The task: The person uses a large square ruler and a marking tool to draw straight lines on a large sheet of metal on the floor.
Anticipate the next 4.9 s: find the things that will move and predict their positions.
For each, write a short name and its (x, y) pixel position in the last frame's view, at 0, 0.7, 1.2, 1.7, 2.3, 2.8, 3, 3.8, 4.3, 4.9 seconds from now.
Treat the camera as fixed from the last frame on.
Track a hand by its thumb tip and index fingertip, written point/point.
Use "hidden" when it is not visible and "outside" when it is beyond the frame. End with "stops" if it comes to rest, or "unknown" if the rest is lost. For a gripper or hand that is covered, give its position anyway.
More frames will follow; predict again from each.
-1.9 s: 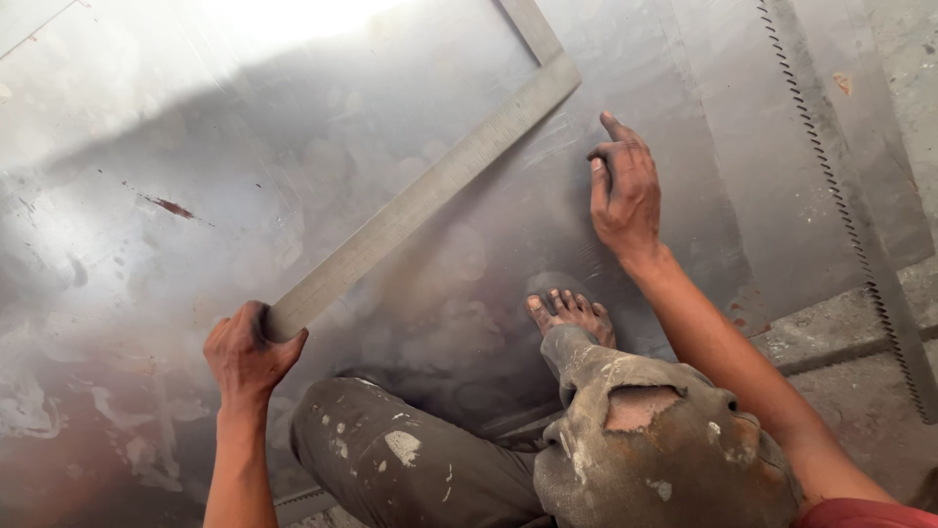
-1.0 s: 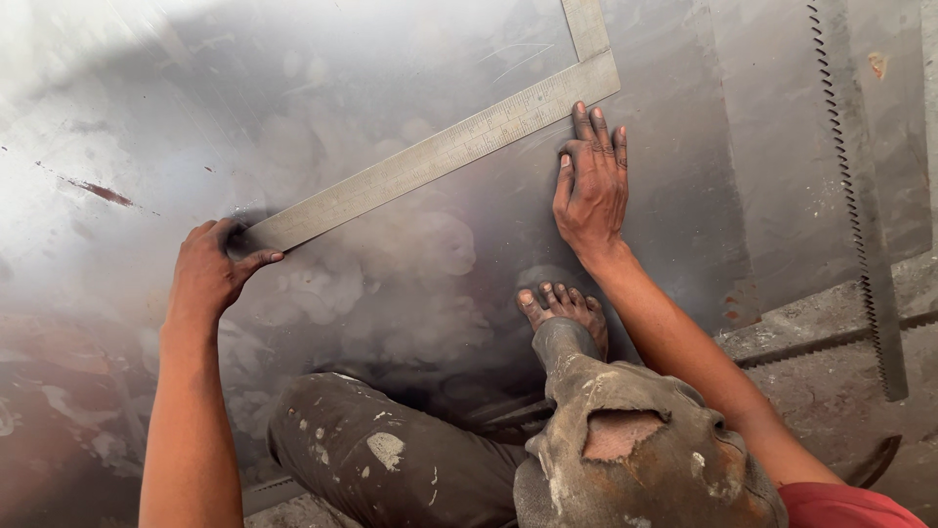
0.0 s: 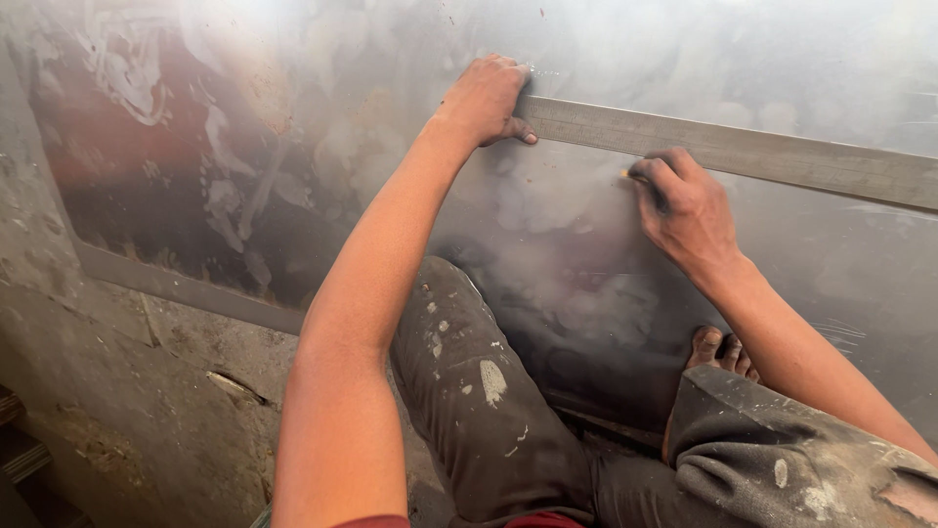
large L-shaped metal square ruler: (733, 150) (730, 146) (720, 149) (727, 155) (731, 166) (739, 166) (746, 175) (590, 110) (604, 105) (598, 84)
small yellowish marking tool: (635, 176) (615, 170) (580, 157) (583, 160) (586, 163) (616, 186) (629, 197) (718, 184) (782, 175) (773, 185)
left hand: (532, 142)/(517, 92) (547, 146)/(531, 99) (549, 149)/(534, 99) (551, 155)/(537, 104) (555, 158)/(539, 112) (558, 157)/(546, 110) (563, 161)/(555, 113) (448, 108)/(431, 50) (451, 115)/(427, 56) (458, 100)/(425, 55)
right hand: (639, 184)/(636, 173) (613, 178)/(612, 159) (582, 165)/(581, 155) (591, 266)/(572, 259) (589, 169)/(590, 168) (607, 281)/(603, 273) (646, 212)/(642, 203) (737, 189)/(742, 185) (782, 178)/(785, 179) (756, 185)/(771, 172)

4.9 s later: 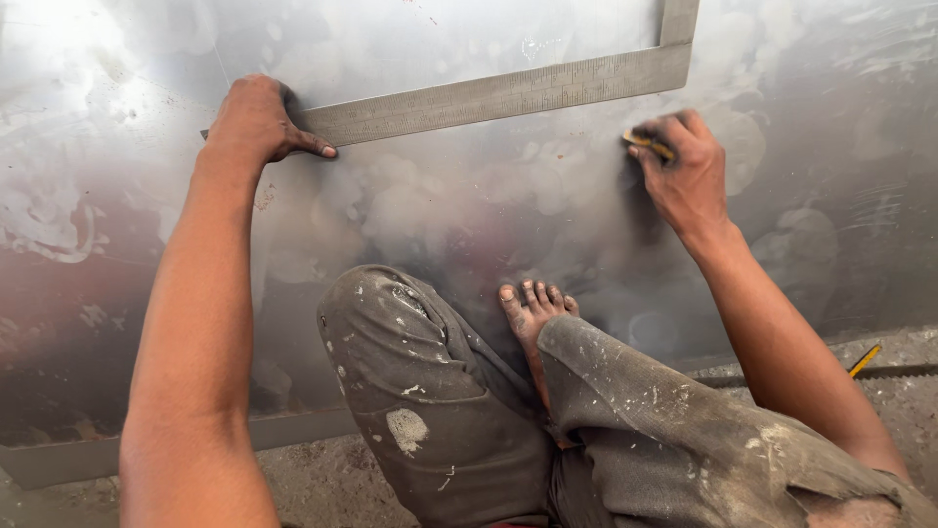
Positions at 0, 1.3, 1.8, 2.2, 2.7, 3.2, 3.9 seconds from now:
large L-shaped metal square ruler: (462, 103) (484, 125) (479, 127) stops
small yellowish marking tool: (648, 144) (614, 149) (592, 139) (560, 187) (583, 136) (576, 136) (568, 134)
left hand: (331, 161)/(284, 129) (357, 178)/(311, 145) (353, 177)/(304, 145) (345, 182)/(296, 148) (352, 174)/(304, 136) (354, 171)/(302, 134) (349, 176)/(298, 142)
right hand: (634, 149)/(640, 133) (603, 155)/(612, 144) (598, 147)/(600, 143) (552, 206)/(551, 194) (579, 140)/(579, 126) (584, 148)/(586, 144) (574, 142)/(575, 140)

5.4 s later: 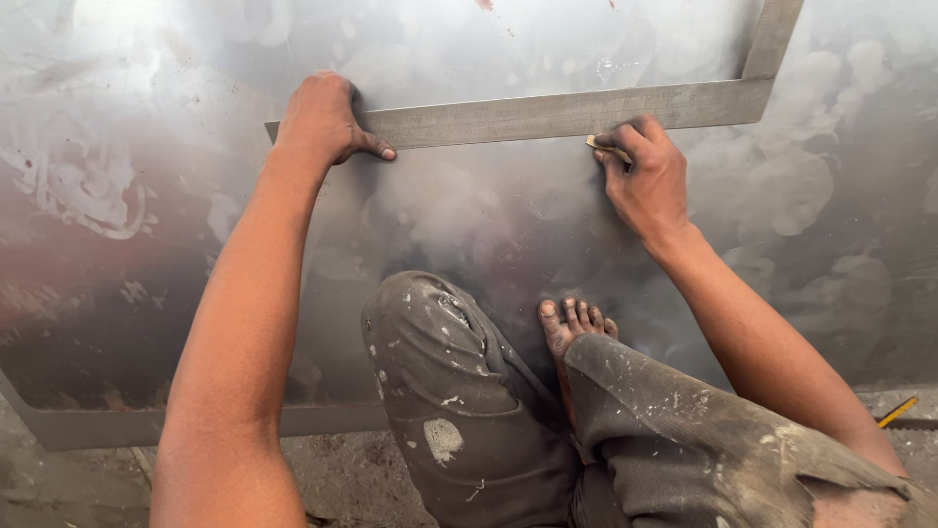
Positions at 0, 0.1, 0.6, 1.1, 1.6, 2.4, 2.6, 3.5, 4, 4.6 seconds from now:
large L-shaped metal square ruler: (525, 117) (527, 114) (521, 126) (524, 121) (529, 126) (532, 120) (526, 114) (520, 131) (467, 136) (464, 142)
small yellowish marking tool: (607, 145) (600, 140) (593, 159) (575, 146) (590, 157) (684, 90) (723, 62) (638, 183) (635, 202) (647, 210)
left hand: (391, 162)/(344, 125) (391, 160)/(343, 124) (392, 167)/(348, 129) (391, 162)/(349, 125) (391, 168)/(347, 136) (388, 160)/(350, 124) (394, 156)/(353, 117) (391, 179)/(353, 129) (288, 177)/(260, 130) (278, 175)/(232, 128)
right hand: (600, 149)/(602, 143) (602, 147)/(603, 143) (585, 165)/(589, 152) (583, 151)/(582, 151) (581, 163)/(581, 152) (684, 125)/(686, 120) (718, 50)/(722, 54) (628, 186)/(630, 162) (641, 209)/(652, 205) (654, 216)/(661, 217)

